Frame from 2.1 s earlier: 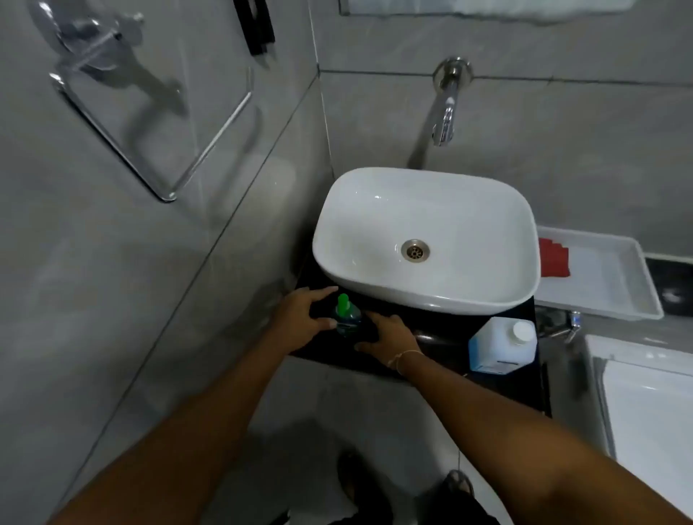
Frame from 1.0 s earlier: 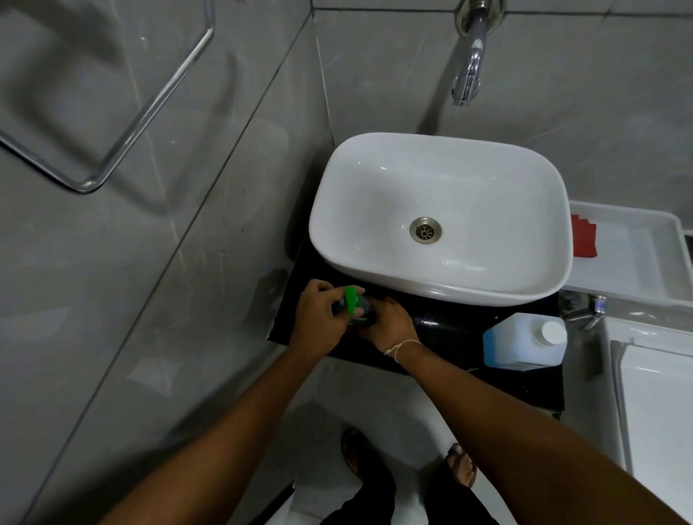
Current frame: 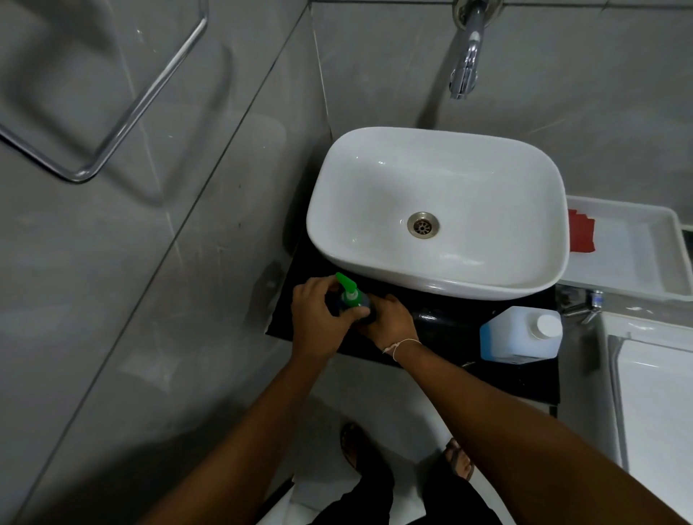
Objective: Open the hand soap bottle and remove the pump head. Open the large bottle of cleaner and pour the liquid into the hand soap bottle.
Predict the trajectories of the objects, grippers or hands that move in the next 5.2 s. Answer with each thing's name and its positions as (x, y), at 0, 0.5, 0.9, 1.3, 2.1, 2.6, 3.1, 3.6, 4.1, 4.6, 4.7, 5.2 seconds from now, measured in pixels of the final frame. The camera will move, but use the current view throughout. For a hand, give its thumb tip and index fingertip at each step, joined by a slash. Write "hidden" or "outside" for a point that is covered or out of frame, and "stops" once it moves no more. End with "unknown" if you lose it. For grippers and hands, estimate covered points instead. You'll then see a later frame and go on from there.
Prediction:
small clear hand soap bottle: (361, 307) (366, 311) (367, 310) (364, 310) (364, 308) (367, 311) (373, 309) stops
green pump head with tube: (350, 292) (352, 295) (357, 295) (356, 294) (294, 243) (312, 286) (315, 287) stops
left hand: (365, 310)/(341, 285) (363, 309)/(349, 288) (365, 310)/(355, 278) (363, 311)/(356, 285) (305, 251)/(302, 243) (325, 294)/(315, 295) (328, 293)/(313, 301) (399, 304)/(393, 295) (537, 327)/(571, 315) (541, 327)/(572, 311) (532, 333)/(567, 317) (574, 328)/(507, 311)
right hand: (350, 323)/(357, 301) (351, 325)/(360, 302) (352, 325)/(360, 302) (352, 324)/(361, 303) (355, 324)/(364, 300) (359, 329)/(369, 303) (365, 333)/(379, 294) (443, 377)/(460, 353) (502, 363)/(530, 317) (505, 361)/(527, 319) (500, 361)/(525, 318) (497, 360)/(522, 319)

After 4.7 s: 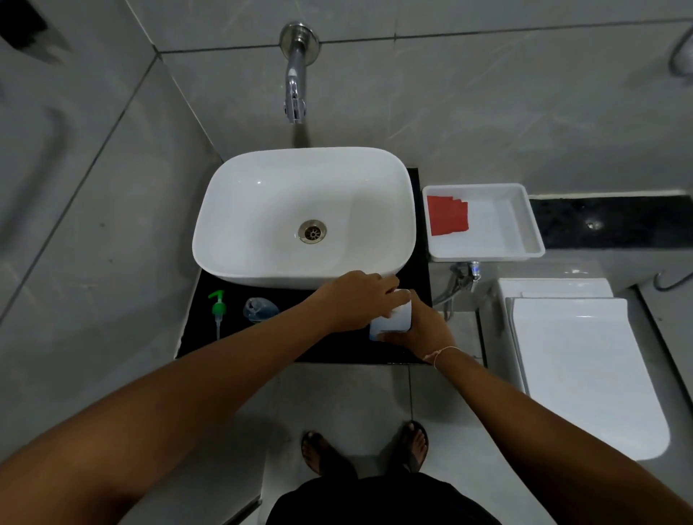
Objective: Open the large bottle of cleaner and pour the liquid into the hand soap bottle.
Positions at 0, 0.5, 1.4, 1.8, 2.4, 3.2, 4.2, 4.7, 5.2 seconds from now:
small clear hand soap bottle: (260, 310) (260, 310) (260, 310) (260, 310) (260, 310) (278, 317) (307, 323) stops
large translucent cleaner bottle: (392, 318) (390, 315) (390, 315) (390, 314) (387, 316) (391, 302) (386, 245) (384, 236) (387, 228)
small white screw cap: (400, 302) (397, 299) (393, 292) (336, 326) (324, 327) (324, 327) hidden hidden hidden
left hand: (383, 306)/(406, 287) (405, 295)/(362, 292) (406, 298)/(384, 280) (344, 332)/(335, 319) (282, 351)/(259, 341) (290, 337)/(278, 309) (324, 350)/(308, 299) (325, 350)/(308, 300) (328, 353)/(311, 305)
right hand: (374, 336)/(394, 296) (371, 335)/(392, 297) (375, 335)/(393, 299) (375, 338)/(391, 302) (369, 340)/(387, 300) (367, 324)/(388, 281) (384, 266)/(374, 214) (389, 250)/(373, 205) (382, 245)/(377, 196)

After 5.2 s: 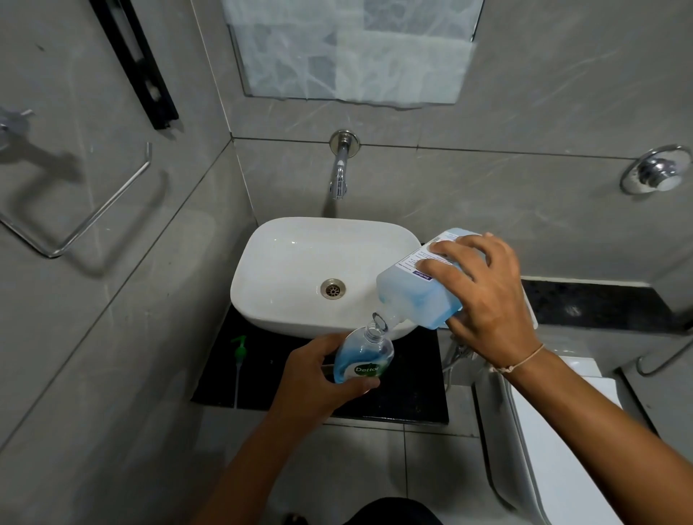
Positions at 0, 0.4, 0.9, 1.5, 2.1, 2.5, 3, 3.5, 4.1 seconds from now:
large translucent cleaner bottle: (426, 283) (426, 280) (425, 277) (423, 274) (422, 271) stops
right hand: (425, 294)/(428, 255) (427, 293)/(427, 252) (426, 289)/(427, 250) (426, 283)/(425, 248) (428, 278)/(421, 248) stops

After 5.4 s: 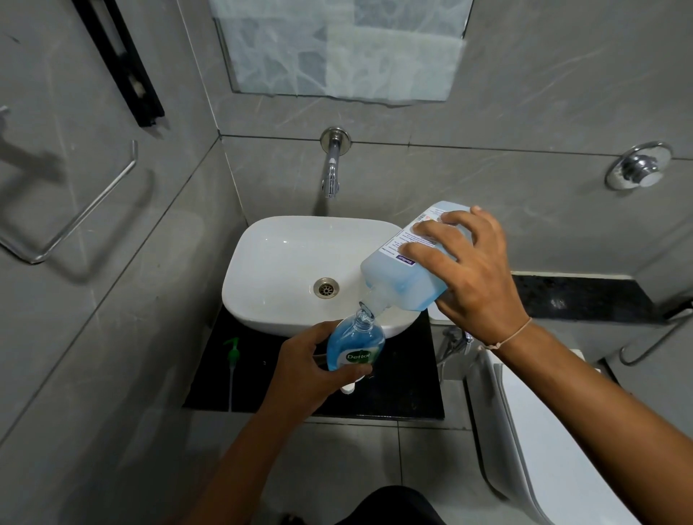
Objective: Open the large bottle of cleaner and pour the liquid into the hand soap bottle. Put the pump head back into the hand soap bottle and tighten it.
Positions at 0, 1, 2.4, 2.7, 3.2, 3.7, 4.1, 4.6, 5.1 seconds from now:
small clear hand soap bottle: (355, 342) (354, 338) (350, 339) (349, 339) (347, 340) (325, 360) (300, 375) stops
large translucent cleaner bottle: (414, 261) (411, 255) (404, 255) (403, 255) (400, 261) (385, 333) (401, 361) stops
left hand: (372, 365)/(357, 323) (368, 360)/(352, 319) (364, 363)/(349, 321) (364, 363)/(348, 319) (360, 365)/(345, 323) (338, 380)/(325, 344) (308, 393)/(306, 360) (301, 388)/(298, 356) (246, 367)/(227, 354)
right hand: (423, 267)/(411, 237) (419, 264)/(408, 235) (413, 264)/(402, 235) (411, 264)/(401, 234) (414, 273)/(398, 241) (374, 365)/(391, 311) (398, 398)/(406, 355) (399, 393)/(409, 353) (354, 438)/(364, 412)

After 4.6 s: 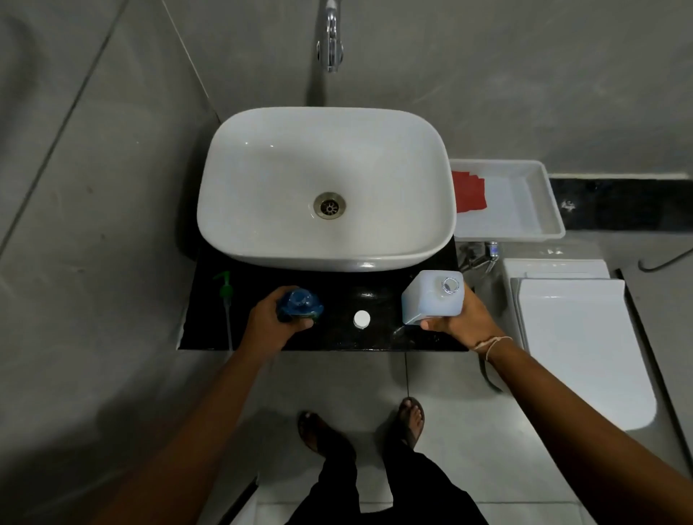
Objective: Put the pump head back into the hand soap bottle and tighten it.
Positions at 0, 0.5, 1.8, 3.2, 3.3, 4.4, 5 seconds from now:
green pump head with tube: (226, 290) (222, 292) (261, 243) (297, 291) (296, 297) (299, 291) (295, 290)
left hand: (310, 327)/(304, 293) (243, 307)/(219, 292) (280, 258)/(258, 231) (299, 308)/(296, 281) (294, 311)/(293, 275) (300, 305)/(297, 282) (308, 308)/(295, 284)
right hand: (424, 330)/(435, 284) (374, 380)/(385, 352) (294, 323)/(305, 289) (295, 320)/(306, 288) stops

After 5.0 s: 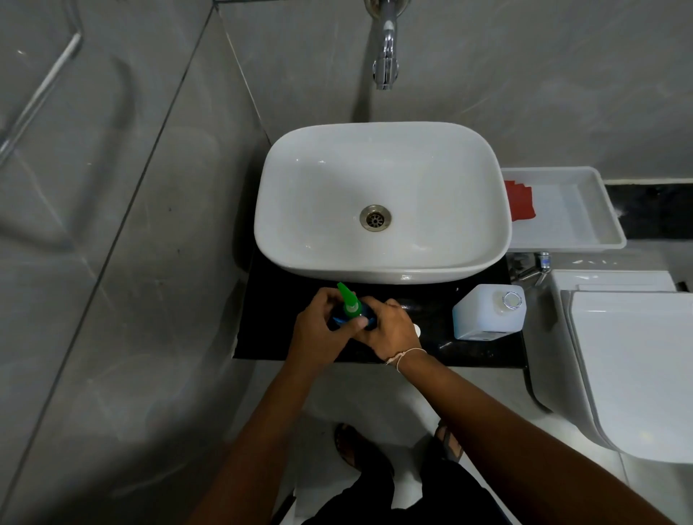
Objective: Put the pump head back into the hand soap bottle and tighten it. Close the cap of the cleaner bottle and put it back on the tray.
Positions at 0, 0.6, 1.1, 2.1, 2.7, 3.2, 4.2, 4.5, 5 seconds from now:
small clear hand soap bottle: (356, 316) (356, 316) (358, 317) (355, 318) (321, 315) (263, 312) (254, 313) stops
green pump head with tube: (351, 303) (355, 306) (353, 308) (350, 308) (310, 304) (240, 304) (233, 304) stops
small white screw cap: (417, 330) (417, 330) (417, 330) (417, 330) (417, 330) (417, 330) (417, 330) (414, 335) (496, 296)
left hand: (363, 321)/(349, 297) (358, 323)/(350, 289) (354, 324)/(350, 298) (323, 335)/(310, 300) (286, 386)/(274, 350) (285, 384)/(272, 347) (417, 343)/(410, 312) (423, 343)/(421, 322) (520, 308)/(510, 278)
right hand: (347, 330)/(354, 301) (347, 329)/(353, 301) (345, 331)/(355, 302) (343, 332)/(353, 300) (308, 332)/(318, 298) (250, 330)/(258, 296) (471, 363)/(502, 360) (476, 349)/(512, 305) (482, 337)/(498, 294)

